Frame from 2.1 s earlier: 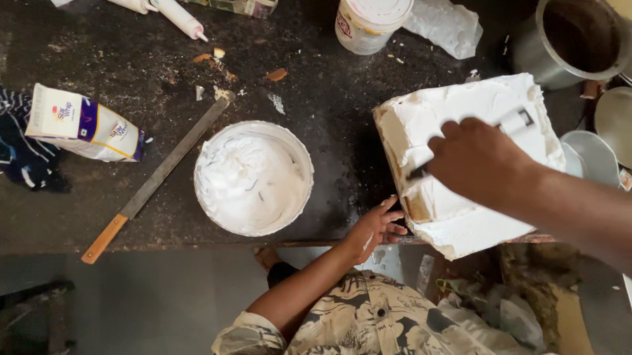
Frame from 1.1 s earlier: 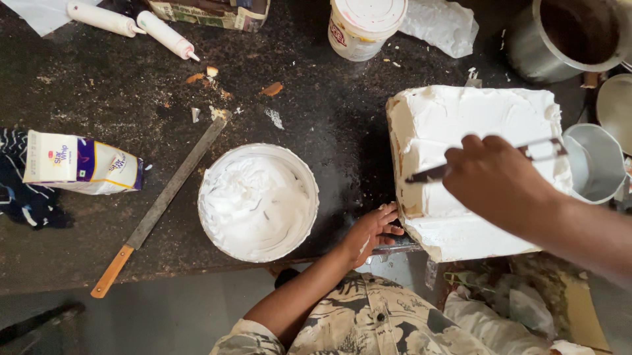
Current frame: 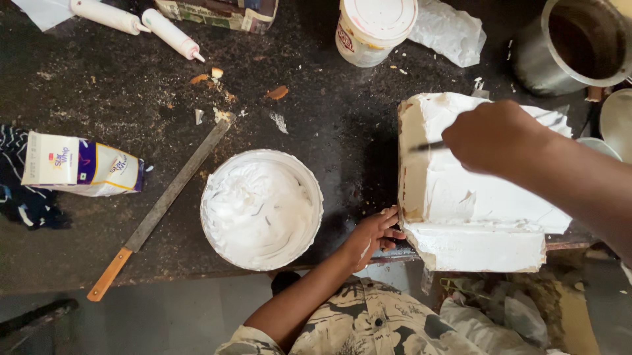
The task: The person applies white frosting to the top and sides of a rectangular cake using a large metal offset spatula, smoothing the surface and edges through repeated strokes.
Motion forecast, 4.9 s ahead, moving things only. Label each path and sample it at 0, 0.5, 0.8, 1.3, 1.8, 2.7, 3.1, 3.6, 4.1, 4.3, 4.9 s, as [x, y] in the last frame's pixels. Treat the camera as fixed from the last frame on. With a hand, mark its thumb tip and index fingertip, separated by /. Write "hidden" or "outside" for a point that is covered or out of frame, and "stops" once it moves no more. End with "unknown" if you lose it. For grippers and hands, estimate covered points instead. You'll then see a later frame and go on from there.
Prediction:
metal offset spatula: [484, 133] [488, 149] [486, 176] [375, 209] [291, 211] [478, 243] [479, 253] [543, 280] [482, 206] [475, 180] [478, 192]
white frosted rectangular cake on board: [480, 179] [478, 182] [481, 188] [455, 194] [455, 194] [482, 204] [509, 212] [496, 198] [486, 191] stops
left hand: [383, 212]/[399, 208] [381, 212]/[397, 207] [379, 211]/[395, 205] [292, 255]/[286, 233] [223, 235]/[220, 224] [382, 211]/[369, 198] [391, 221]/[398, 210] [382, 223]/[400, 222] [379, 219]/[399, 222] [378, 219]/[399, 223] [372, 214]/[399, 209]
right hand: [471, 141]/[479, 138] [472, 166]/[480, 167] [474, 188]/[477, 185] [396, 214]/[369, 197] [297, 210]/[297, 209] [479, 276]/[477, 248] [480, 273]/[480, 248] [552, 303]/[537, 272] [470, 230]/[472, 228] [466, 213]/[459, 207] [470, 215]/[467, 210]

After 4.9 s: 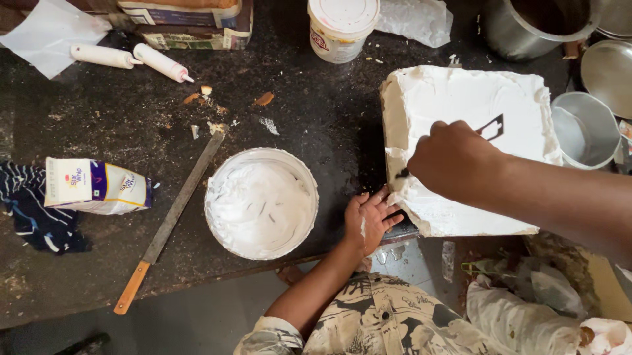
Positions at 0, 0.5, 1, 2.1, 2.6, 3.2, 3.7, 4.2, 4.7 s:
metal offset spatula: [452, 148] [447, 83] [445, 36] [450, 108] [451, 128] [457, 150] [463, 128] [460, 113] [493, 137]
left hand: [366, 194]/[392, 186] [370, 194]/[395, 189] [371, 196]/[400, 195] [364, 192]/[392, 187] [359, 192]/[386, 183] [355, 190]/[382, 181] [369, 195]/[384, 192] [379, 203]/[385, 203] [378, 203]/[387, 194]
right hand: [449, 171]/[445, 167] [438, 106]/[436, 100] [434, 60]/[441, 56] [443, 137]/[446, 134] [442, 155]/[443, 153] [452, 171]/[449, 169] [469, 158]/[469, 155] [458, 137]/[462, 133] [489, 151]/[489, 147]

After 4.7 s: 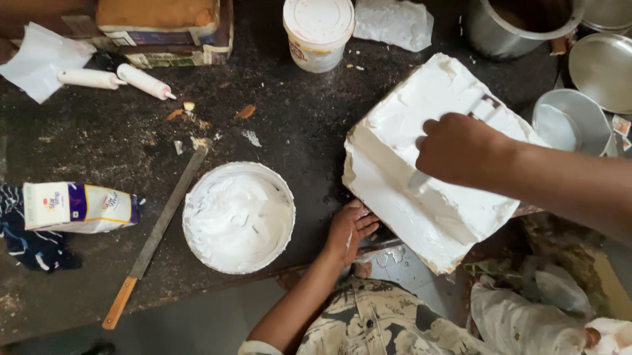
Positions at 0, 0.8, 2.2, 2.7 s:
metal offset spatula: [454, 143] [472, 163] [456, 156] [427, 71]
left hand: [361, 211]/[370, 202] [374, 221]/[383, 215] [359, 221]/[368, 213] [361, 233]/[367, 219]
right hand: [452, 157]/[452, 152] [462, 184]/[463, 180] [451, 176]/[449, 169] [419, 88]/[423, 85]

